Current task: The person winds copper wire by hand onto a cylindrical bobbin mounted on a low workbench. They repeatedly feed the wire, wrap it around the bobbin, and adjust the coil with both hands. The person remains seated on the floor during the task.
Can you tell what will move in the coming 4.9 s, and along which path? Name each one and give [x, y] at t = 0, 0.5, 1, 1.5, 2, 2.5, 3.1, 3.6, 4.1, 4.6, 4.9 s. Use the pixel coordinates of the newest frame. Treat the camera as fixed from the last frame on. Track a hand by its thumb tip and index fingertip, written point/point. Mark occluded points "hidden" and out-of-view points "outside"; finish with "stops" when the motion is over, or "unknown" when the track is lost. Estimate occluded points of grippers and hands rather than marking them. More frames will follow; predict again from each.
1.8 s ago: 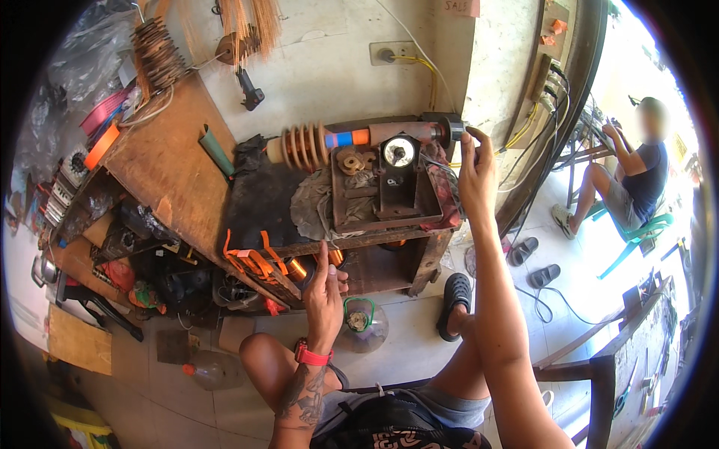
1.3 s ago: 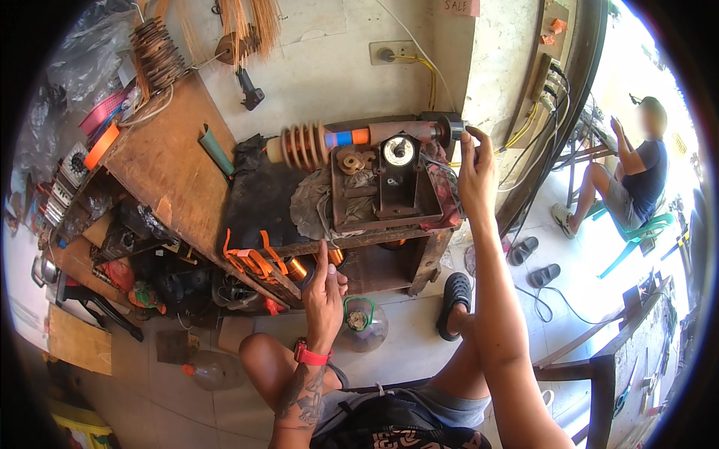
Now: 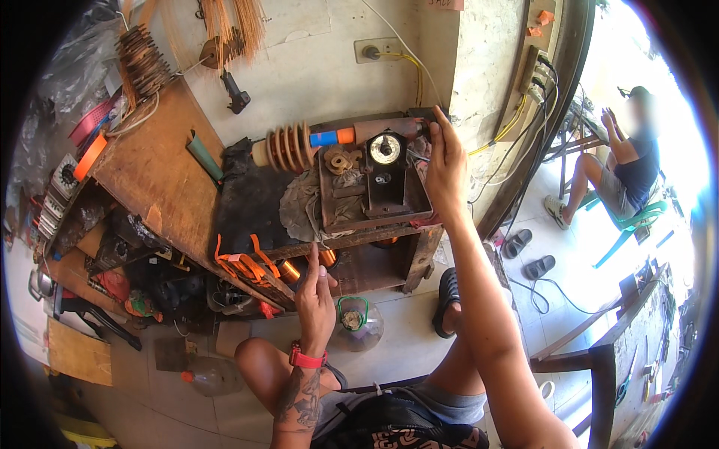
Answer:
thin copper wire strand: [313, 240] [333, 247] [325, 238] stops
left hand: [323, 271]/[312, 243] [340, 278]/[352, 250] [337, 269]/[324, 243] [334, 270]/[323, 245] stops
right hand: [436, 124]/[435, 110] [438, 128]/[435, 112] [452, 129]/[467, 114] [447, 133]/[460, 121] stops

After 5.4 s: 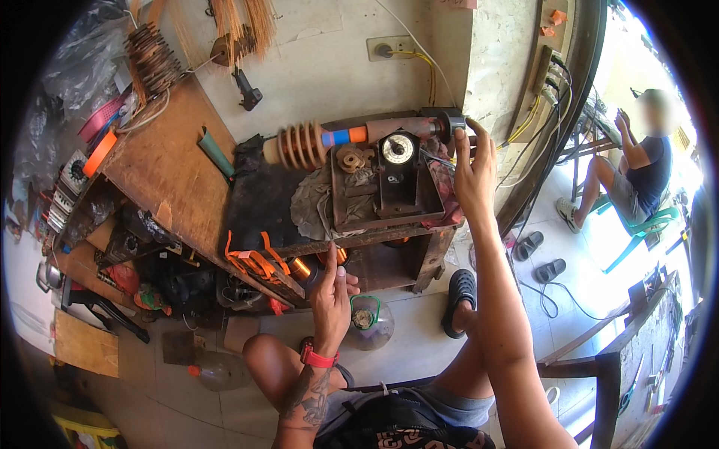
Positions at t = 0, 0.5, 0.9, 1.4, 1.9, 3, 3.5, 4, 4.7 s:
thin copper wire strand: [331, 240] [331, 240] [332, 239] [332, 240] [335, 240] [355, 237] [335, 216] [347, 196] [337, 193]
left hand: [342, 270]/[332, 243] [343, 269]/[330, 241] [342, 270]/[331, 243] [343, 270]/[332, 243] [340, 271]/[334, 241] [342, 241]/[354, 222] [323, 224]/[323, 221] [338, 209]/[336, 190] [325, 196]/[322, 190]
right hand: [460, 132]/[469, 122] [454, 130]/[463, 118] [446, 131]/[451, 110] [449, 128]/[450, 112] [448, 119]/[452, 101] [367, 248]/[370, 241] [350, 226]/[348, 205] [351, 214]/[357, 202] [346, 206]/[349, 192]

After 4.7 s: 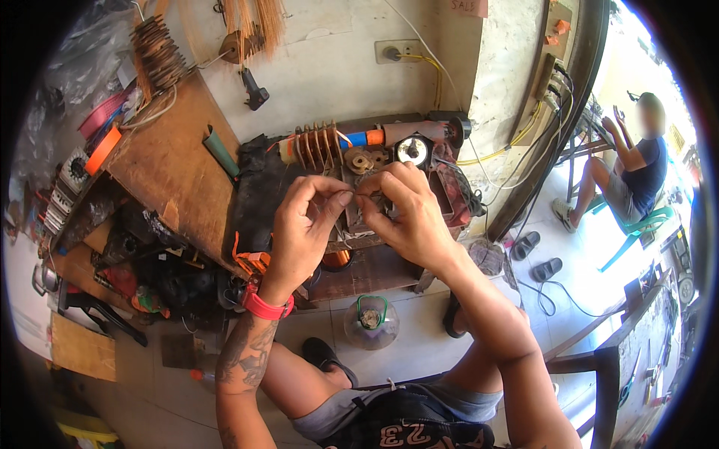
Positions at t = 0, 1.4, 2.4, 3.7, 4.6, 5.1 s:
thin copper wire strand: [355, 194] [371, 178] [345, 166] [352, 162] [369, 138] [370, 249]
left hand: [343, 197]/[339, 191] [376, 221]/[374, 193] [342, 202]/[346, 172] [343, 133]/[338, 127] [347, 143]/[339, 133] [378, 273]/[382, 245]
right hand: [364, 207]/[367, 193] [379, 158]/[382, 163] [346, 164]/[347, 168] [356, 177]/[357, 173] [380, 160]/[385, 149] [373, 252]/[404, 182]

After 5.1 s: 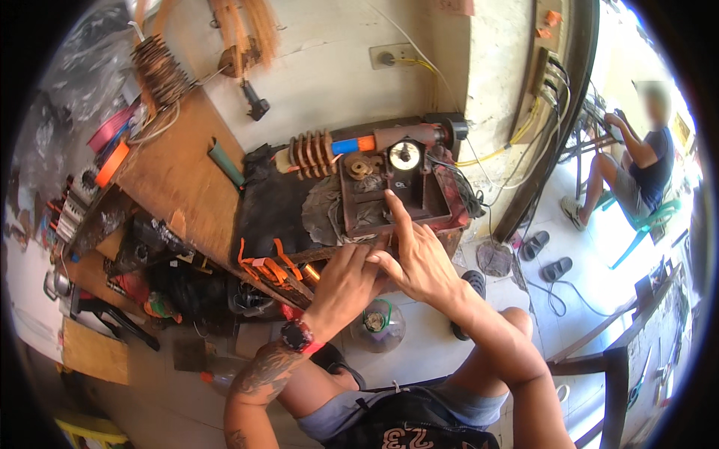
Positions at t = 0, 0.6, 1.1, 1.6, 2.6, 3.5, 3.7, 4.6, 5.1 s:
thin copper wire strand: [367, 253] [335, 258] [362, 256] [365, 258] [360, 257] [365, 256] [356, 256] [364, 261] [360, 255]
left hand: [378, 276]/[380, 248] [308, 238]/[346, 229] [350, 261]/[353, 261] [354, 268]/[355, 255] [355, 265]/[356, 260] [351, 264]/[358, 260] [345, 264]/[354, 259] [354, 268]/[354, 259] [345, 263]/[353, 259]
right hand: [367, 256]/[397, 186] [365, 278]/[353, 261] [375, 262]/[371, 249] [374, 268]/[371, 253] [371, 271]/[369, 254] [375, 270]/[372, 251] [375, 267]/[370, 251] [374, 274]/[371, 257] [372, 267]/[372, 252]

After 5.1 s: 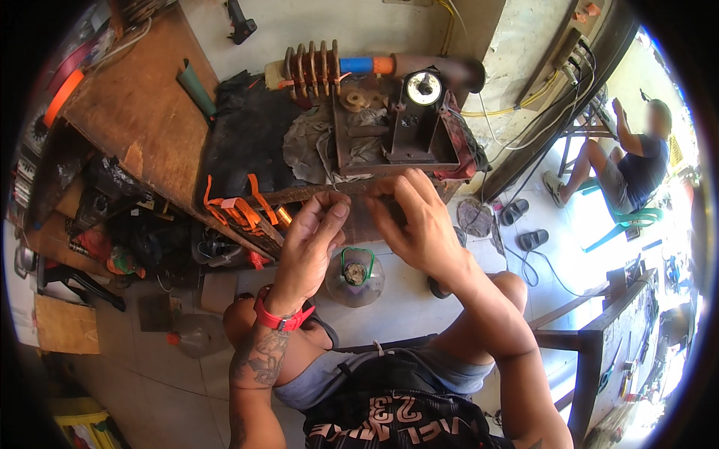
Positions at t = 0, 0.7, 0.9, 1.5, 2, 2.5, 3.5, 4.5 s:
thin copper wire strand: [358, 198] [357, 201] [364, 193] [347, 227] [303, 118] [309, 138] [293, 126] [311, 124]
left hand: [339, 206]/[348, 202] [344, 203]/[356, 205] [354, 216]/[354, 215] [332, 244]/[345, 222] [275, 65]/[276, 65] [298, 100]/[302, 103] [294, 143]/[302, 138] [287, 110]/[295, 77]
right hand: [372, 213]/[375, 195] [367, 200]/[360, 199] [388, 176]/[378, 179] [353, 229]/[351, 180] [316, 154]/[320, 150] [314, 163]/[318, 163] [299, 125]/[294, 120] [317, 147]/[329, 142]

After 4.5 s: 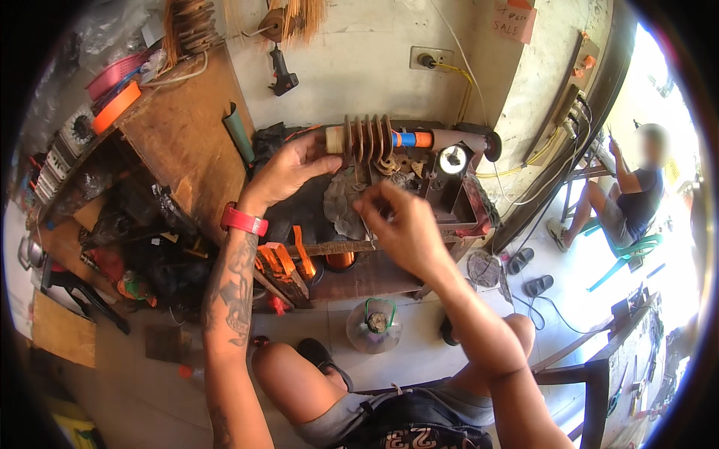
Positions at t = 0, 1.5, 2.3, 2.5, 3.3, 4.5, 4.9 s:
thin copper wire strand: [357, 186] [344, 233] [340, 234] [340, 234] [368, 244] [352, 233] [350, 232]
left hand: [334, 170]/[339, 139] [351, 270]/[342, 240] [349, 266]/[339, 239] [349, 266]/[339, 239] [360, 278]/[371, 246] [360, 267]/[352, 236] [358, 266]/[349, 237]
right hand: [363, 207]/[372, 203] [500, 155]/[498, 144] [488, 148]/[495, 131] [493, 148]/[495, 130] [495, 143]/[492, 130] [505, 155]/[511, 144] [491, 152]/[499, 136]

